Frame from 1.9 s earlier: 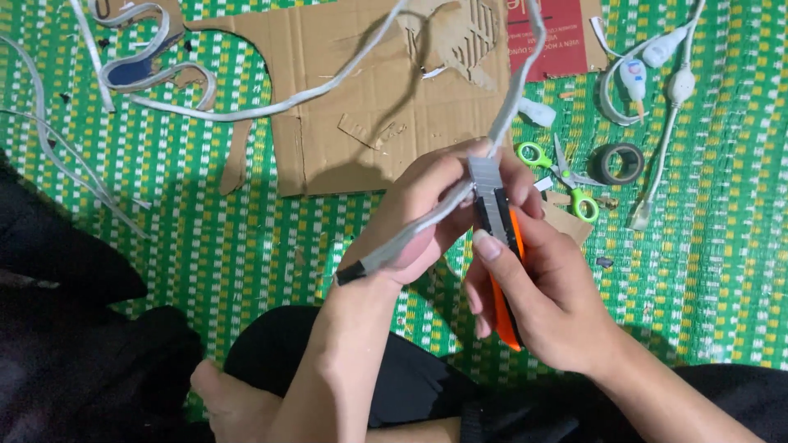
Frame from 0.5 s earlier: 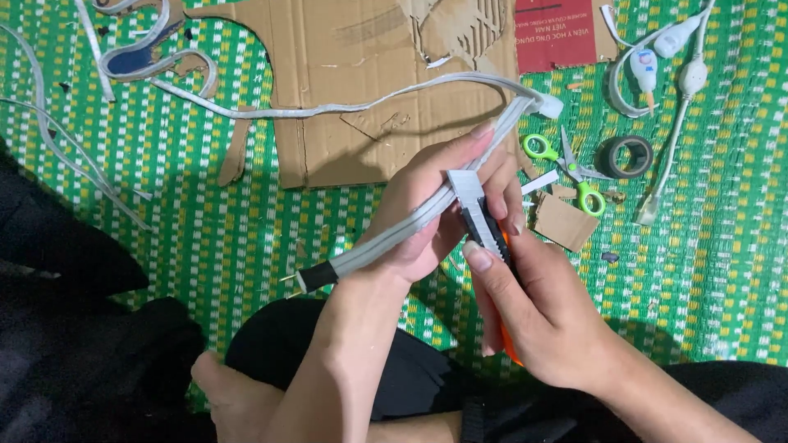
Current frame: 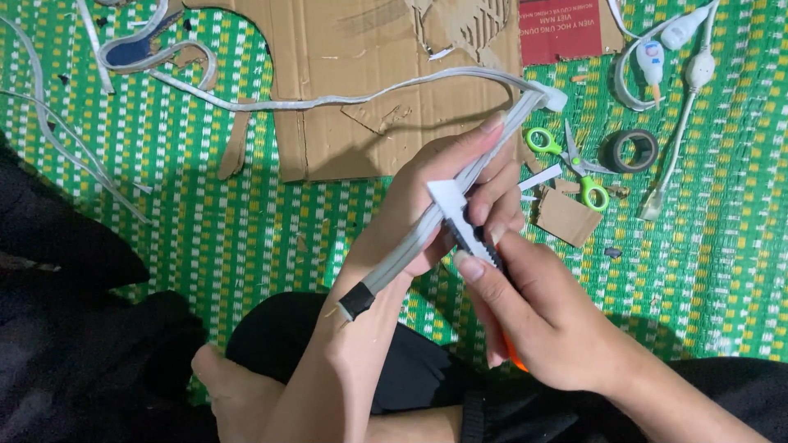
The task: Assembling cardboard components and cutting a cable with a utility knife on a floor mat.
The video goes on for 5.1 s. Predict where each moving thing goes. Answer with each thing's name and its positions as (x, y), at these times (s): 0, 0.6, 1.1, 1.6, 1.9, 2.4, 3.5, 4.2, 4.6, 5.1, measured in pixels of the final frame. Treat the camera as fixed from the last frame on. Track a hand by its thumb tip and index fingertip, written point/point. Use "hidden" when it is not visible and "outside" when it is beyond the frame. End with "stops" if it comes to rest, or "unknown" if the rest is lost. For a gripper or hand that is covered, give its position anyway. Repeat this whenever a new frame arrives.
left hand: (490, 127)/(474, 189) (490, 125)/(475, 174) (502, 126)/(494, 184) (465, 101)/(498, 154) (475, 101)/(481, 161) (471, 102)/(485, 167) (482, 117)/(471, 169) (481, 123)/(475, 163) (469, 109)/(468, 155) (444, 92)/(467, 126)
right hand: (471, 268)/(476, 298) (463, 275)/(460, 295) (443, 291)/(440, 305) (499, 231)/(486, 257) (491, 231)/(482, 261) (488, 231)/(488, 278) (469, 256)/(479, 305) (458, 273)/(459, 305) (470, 267)/(480, 305) (475, 255)/(478, 282)

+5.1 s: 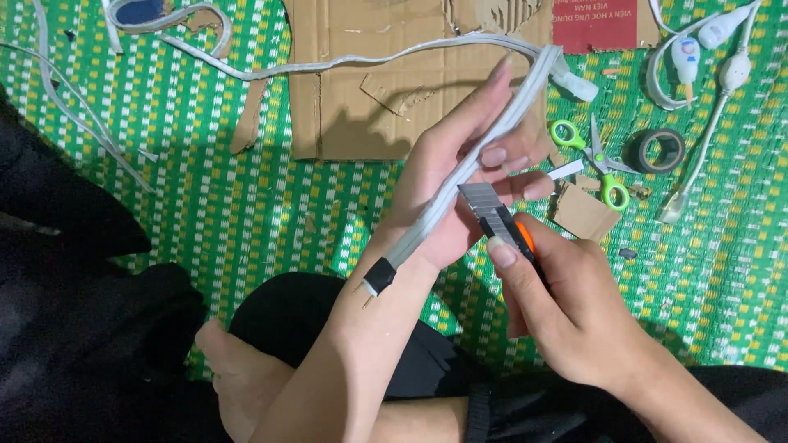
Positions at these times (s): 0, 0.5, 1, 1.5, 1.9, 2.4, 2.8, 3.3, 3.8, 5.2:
left hand: (496, 76)/(518, 115) (501, 75)/(498, 143) (498, 77)/(477, 157) (486, 76)/(485, 160) (527, 84)/(537, 158) (474, 76)/(492, 148) (466, 74)/(478, 145) (434, 82)/(466, 147) (454, 85)/(482, 152) (559, 106)/(517, 155)
right hand: (500, 252)/(500, 280) (501, 243)/(488, 262) (492, 250)/(482, 272) (493, 257)/(484, 280) (485, 274)/(482, 292) (474, 279)/(478, 277) (498, 255)/(497, 263) (486, 261)/(482, 256) (488, 262)/(483, 263) (535, 225)/(521, 233)

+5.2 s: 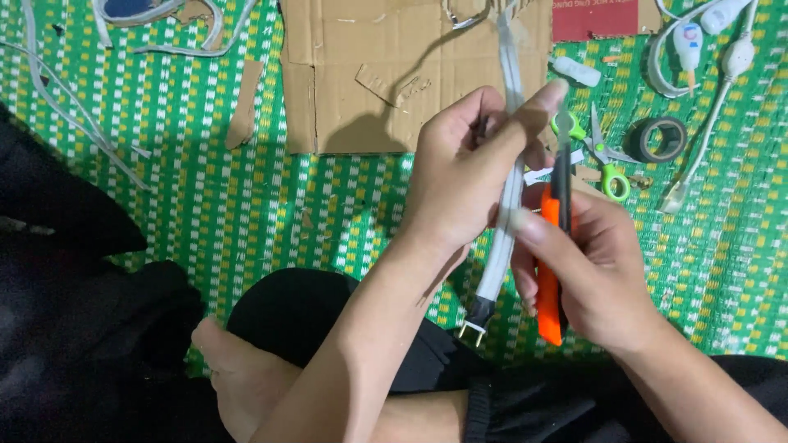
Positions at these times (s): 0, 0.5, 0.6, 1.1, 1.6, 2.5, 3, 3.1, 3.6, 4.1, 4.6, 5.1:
left hand: (547, 103)/(508, 153) (549, 111)/(556, 162) (517, 86)/(520, 159) (511, 79)/(567, 142) (520, 85)/(512, 173) (531, 100)/(512, 171) (520, 109)/(496, 168) (521, 110)/(497, 171) (531, 116)/(495, 174) (532, 120)/(499, 180) (535, 119)/(515, 182) (541, 114)/(511, 190)
right hand: (528, 223)/(514, 231) (554, 190)/(531, 195) (590, 183)/(532, 203) (511, 229)/(490, 247) (507, 238)/(497, 264) (500, 239)/(498, 267) (492, 241)/(496, 268) (492, 243)/(498, 272) (497, 247)/(499, 284) (500, 250)/(499, 290) (507, 245)/(493, 268) (506, 244)/(491, 259)

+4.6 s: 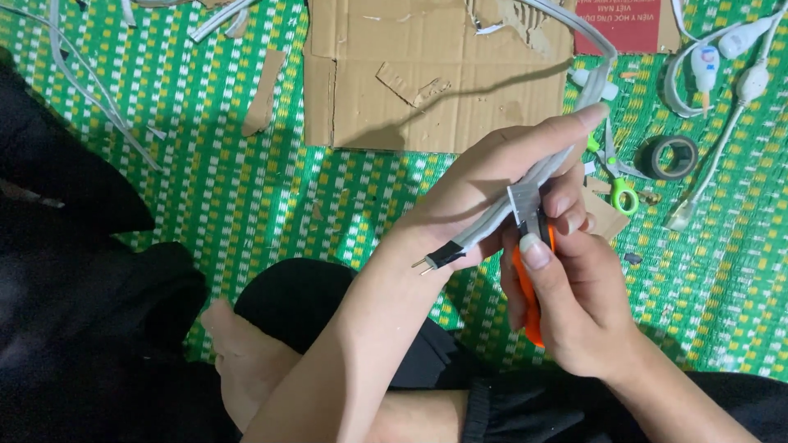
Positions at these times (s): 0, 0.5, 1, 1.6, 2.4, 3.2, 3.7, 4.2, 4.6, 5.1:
left hand: (583, 119)/(553, 183) (591, 114)/(548, 190) (574, 112)/(539, 164) (553, 106)/(525, 158) (558, 98)/(537, 163) (542, 95)/(545, 142) (541, 91)/(548, 145) (548, 90)/(548, 145) (523, 71)/(537, 130) (574, 107)/(577, 181)
right hand: (530, 246)/(513, 268) (529, 245)/(512, 259) (508, 244)/(511, 264) (499, 240)/(500, 265) (508, 240)/(508, 251) (496, 240)/(493, 267) (496, 242)/(500, 279) (486, 251)/(497, 282) (509, 283)/(514, 266) (537, 224)/(551, 232)

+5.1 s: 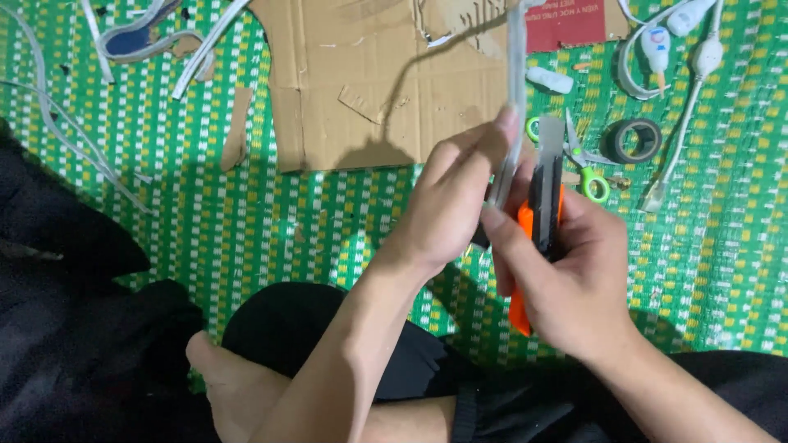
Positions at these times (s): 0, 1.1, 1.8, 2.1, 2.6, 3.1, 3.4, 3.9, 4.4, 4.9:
left hand: (499, 115)/(519, 182) (479, 114)/(487, 156) (475, 121)/(469, 166) (477, 119)/(465, 170) (489, 122)/(482, 173) (485, 124)/(477, 173) (489, 124)/(469, 177) (482, 121)/(505, 169) (485, 130)/(484, 179) (487, 133)/(467, 181)
right hand: (492, 226)/(505, 232) (486, 229)/(470, 247) (475, 232)/(465, 270) (472, 241)/(467, 279) (487, 232)/(476, 254) (477, 234)/(474, 270) (478, 236)/(471, 272) (494, 228)/(477, 249) (476, 236)/(470, 261) (467, 246)/(466, 273)

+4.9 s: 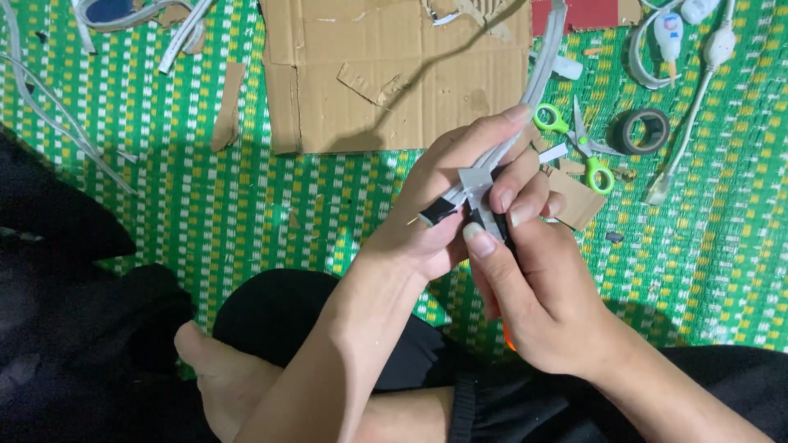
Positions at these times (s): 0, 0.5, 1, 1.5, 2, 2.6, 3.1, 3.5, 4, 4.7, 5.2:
left hand: (513, 119)/(487, 172) (511, 115)/(503, 176) (515, 114)/(499, 174) (511, 116)/(524, 178) (512, 111)/(502, 178) (520, 114)/(517, 184) (485, 83)/(510, 155) (490, 93)/(519, 89) (473, 80)/(541, 57) (502, 89)/(515, 147) (499, 91)/(503, 152)
right hand: (480, 240)/(477, 268) (496, 228)/(483, 254) (488, 228)/(487, 276) (500, 221)/(489, 266) (491, 223)/(491, 269) (493, 225)/(484, 266) (491, 218)/(487, 249) (482, 225)/(471, 233) (480, 231)/(472, 245) (480, 236)/(474, 259) (472, 251)/(473, 272)

